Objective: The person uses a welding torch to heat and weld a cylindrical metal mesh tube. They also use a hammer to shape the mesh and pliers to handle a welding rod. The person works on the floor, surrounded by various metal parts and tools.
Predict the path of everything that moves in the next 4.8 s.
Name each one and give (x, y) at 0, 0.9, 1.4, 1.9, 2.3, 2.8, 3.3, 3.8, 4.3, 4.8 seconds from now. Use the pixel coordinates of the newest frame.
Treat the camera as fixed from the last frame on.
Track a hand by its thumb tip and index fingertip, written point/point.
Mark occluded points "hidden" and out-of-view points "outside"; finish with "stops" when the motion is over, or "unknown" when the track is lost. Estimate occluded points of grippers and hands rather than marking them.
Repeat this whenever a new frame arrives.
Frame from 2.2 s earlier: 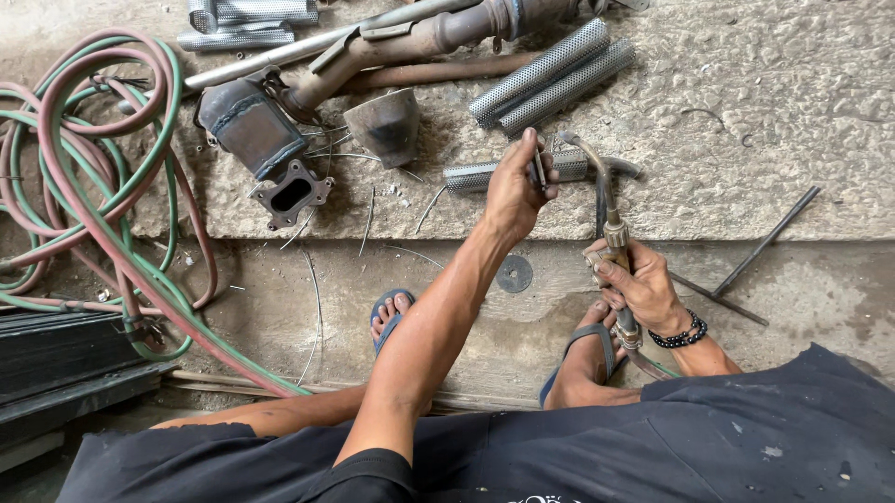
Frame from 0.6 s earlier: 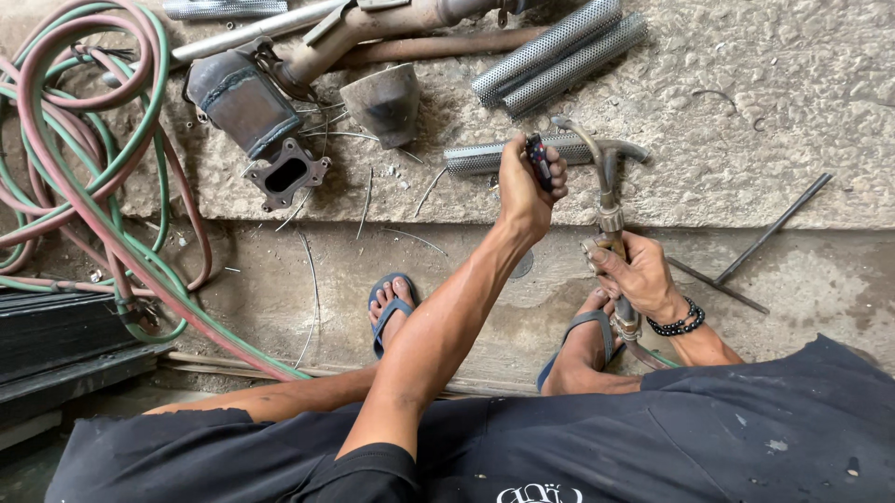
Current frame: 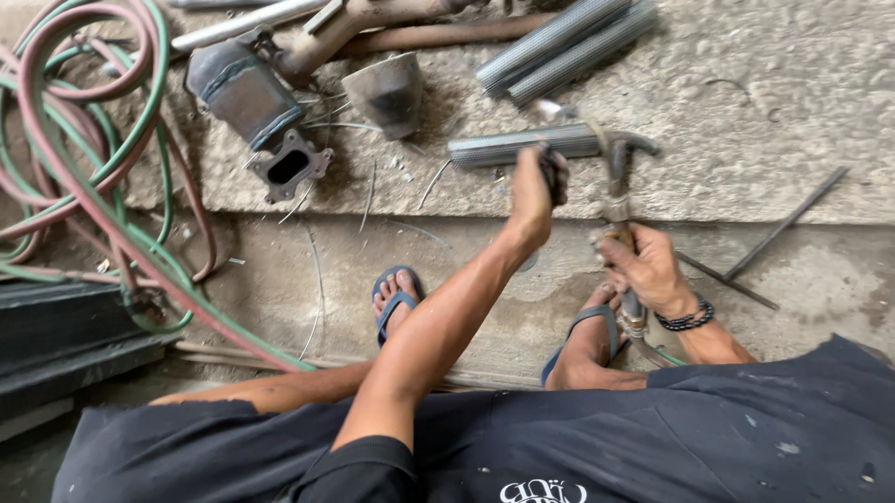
gas welding torch: (620, 226) (697, 180) (674, 211) (665, 230) (655, 236) stops
small blue lighter: (551, 173) (500, 327) stops
thin wire welding rod: (434, 182) (433, 183) (443, 183) (482, 146) (520, 147) (565, 148) (604, 149) hidden hidden hidden
left hand: (550, 163)/(568, 183) (424, 212)/(419, 215) (420, 212)/(412, 212) (427, 172)/(433, 167) (534, 133)/(536, 128) (558, 137)/(557, 135) (565, 138)/(565, 137) stops
right hand: (606, 246)/(608, 255) (693, 211)/(692, 197) (674, 222)/(653, 238) (676, 228)/(656, 257) (663, 233)/(646, 261) (663, 236)/(645, 264) (660, 233)/(645, 260) stops

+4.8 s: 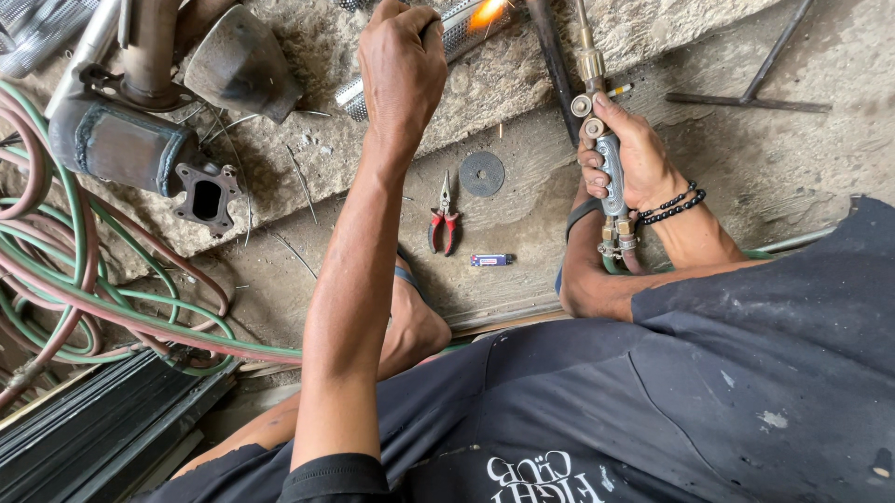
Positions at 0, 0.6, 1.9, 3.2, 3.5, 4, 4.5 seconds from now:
gas welding torch: (596, 113) (596, 114) (593, 115) (587, 116) (584, 117) stops
left hand: (435, 30)/(439, 35) (435, 33)/(439, 37) (426, 35)/(429, 59) (425, 117)/(442, 139) (421, 141)/(427, 157) (419, 150)/(424, 155) (424, 154)/(428, 161)
right hand: (600, 103)/(594, 144) (599, 103)/(594, 145) (597, 103)/(592, 146) (590, 103)/(588, 146) (587, 104)/(587, 146) (582, 102)/(576, 153) (580, 101)/(575, 153)

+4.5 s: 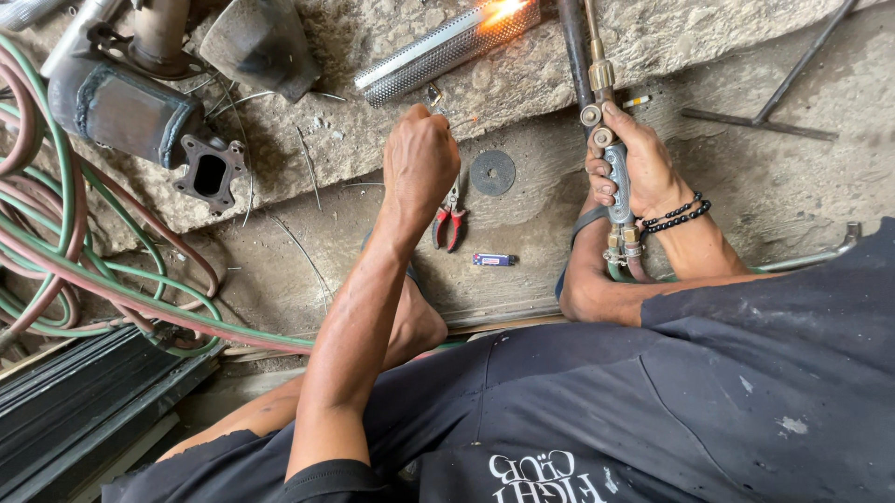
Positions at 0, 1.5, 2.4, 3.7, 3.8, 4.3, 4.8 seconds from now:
gas welding torch: (604, 123) (596, 121) (592, 123) (582, 128) stops
right hand: (608, 106)/(597, 158) (601, 106)/(590, 156) (597, 110)/(587, 159) (586, 114)/(579, 163) stops

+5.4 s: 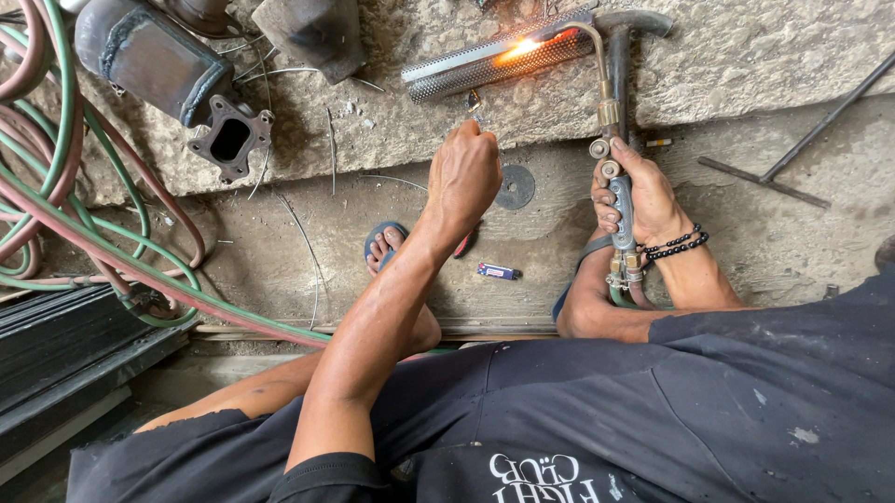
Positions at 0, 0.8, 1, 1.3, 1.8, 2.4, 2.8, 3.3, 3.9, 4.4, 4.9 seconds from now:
gas welding torch: (610, 154) (605, 154) (604, 155) (603, 154) (600, 154) stops
thin wire welding rod: (473, 109) (472, 109) (472, 110) (472, 109) (473, 109) (474, 111) (473, 111) (472, 111) (470, 112) (465, 95) (460, 76)
left hand: (485, 159)/(487, 170) (484, 157)/(487, 169) (483, 158)/(487, 168) (483, 158)/(487, 168) (483, 160)/(486, 169) (484, 162)/(485, 171) (484, 161)/(486, 172) (482, 161)/(485, 171) (480, 161)/(485, 172) (449, 137)/(459, 146) (455, 95)/(453, 91)
right hand: (616, 144)/(601, 189) (610, 144)/(597, 189) (610, 143)/(596, 189) (608, 145)/(595, 189) (606, 144)/(593, 189) (602, 145)/(590, 190) (600, 146)/(589, 190) (598, 146)/(588, 190) (596, 145)/(586, 188) (601, 137)/(582, 188) (602, 145)/(594, 190)

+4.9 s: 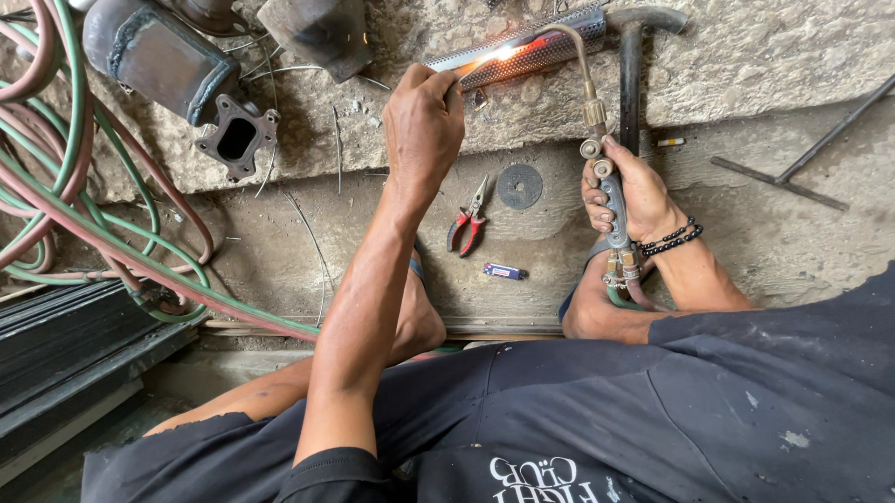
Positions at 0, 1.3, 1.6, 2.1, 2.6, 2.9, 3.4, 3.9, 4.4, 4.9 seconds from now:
gas welding torch: (600, 154) (596, 157) (595, 157) (594, 158) (590, 158) (586, 157) (572, 129) (557, 182) (546, 182) (547, 182)
thin wire welding rod: (463, 73) (462, 76) (460, 76) (458, 78) (426, 76) (401, 96) (369, 76) (437, 76) (451, 74) (454, 74)
left hand: (458, 92)/(456, 88) (454, 92)/(455, 87) (453, 91)/(452, 89) (448, 94)/(450, 92) (413, 95)/(414, 93) (385, 114)/(387, 113) (344, 95)/(345, 96) (412, 89)/(414, 99) (433, 87)/(436, 90) (440, 84)/(441, 81)
right hand: (609, 144)/(599, 189) (604, 147)/(592, 177) (601, 149)/(588, 170) (601, 147)/(598, 185) (597, 147)/(593, 182) (594, 146)/(590, 183) (586, 113)/(562, 156) (566, 181)/(546, 221) (556, 183)/(537, 222) (555, 182)/(536, 222)

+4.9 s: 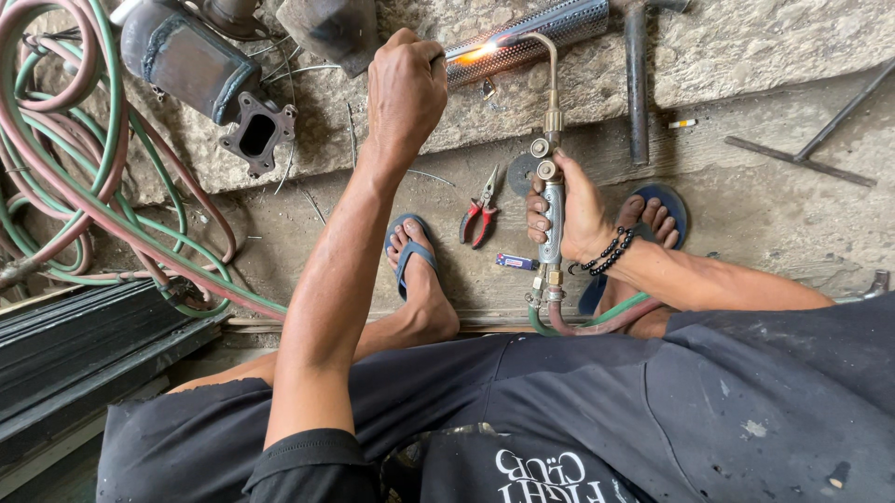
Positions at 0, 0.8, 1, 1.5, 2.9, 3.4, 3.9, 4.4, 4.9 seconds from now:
thin wire welding rod: (454, 54) (455, 55) (451, 57) (450, 57) (445, 58) (441, 60) (441, 60) (436, 63) (435, 64)
left hand: (441, 65)/(442, 63) (442, 65)/(444, 63) (436, 66)/(439, 70) (435, 66)/(438, 71) (427, 71)/(429, 84) (422, 71)/(427, 79) (422, 74)/(427, 81) (418, 75)/(421, 86) (417, 77)/(419, 88)
right hand: (558, 158)/(540, 198) (556, 154)/(540, 197) (555, 154)/(539, 198) (554, 156)/(538, 198) (550, 156)/(535, 198) (548, 156)/(533, 198) (546, 156)/(532, 199) stops

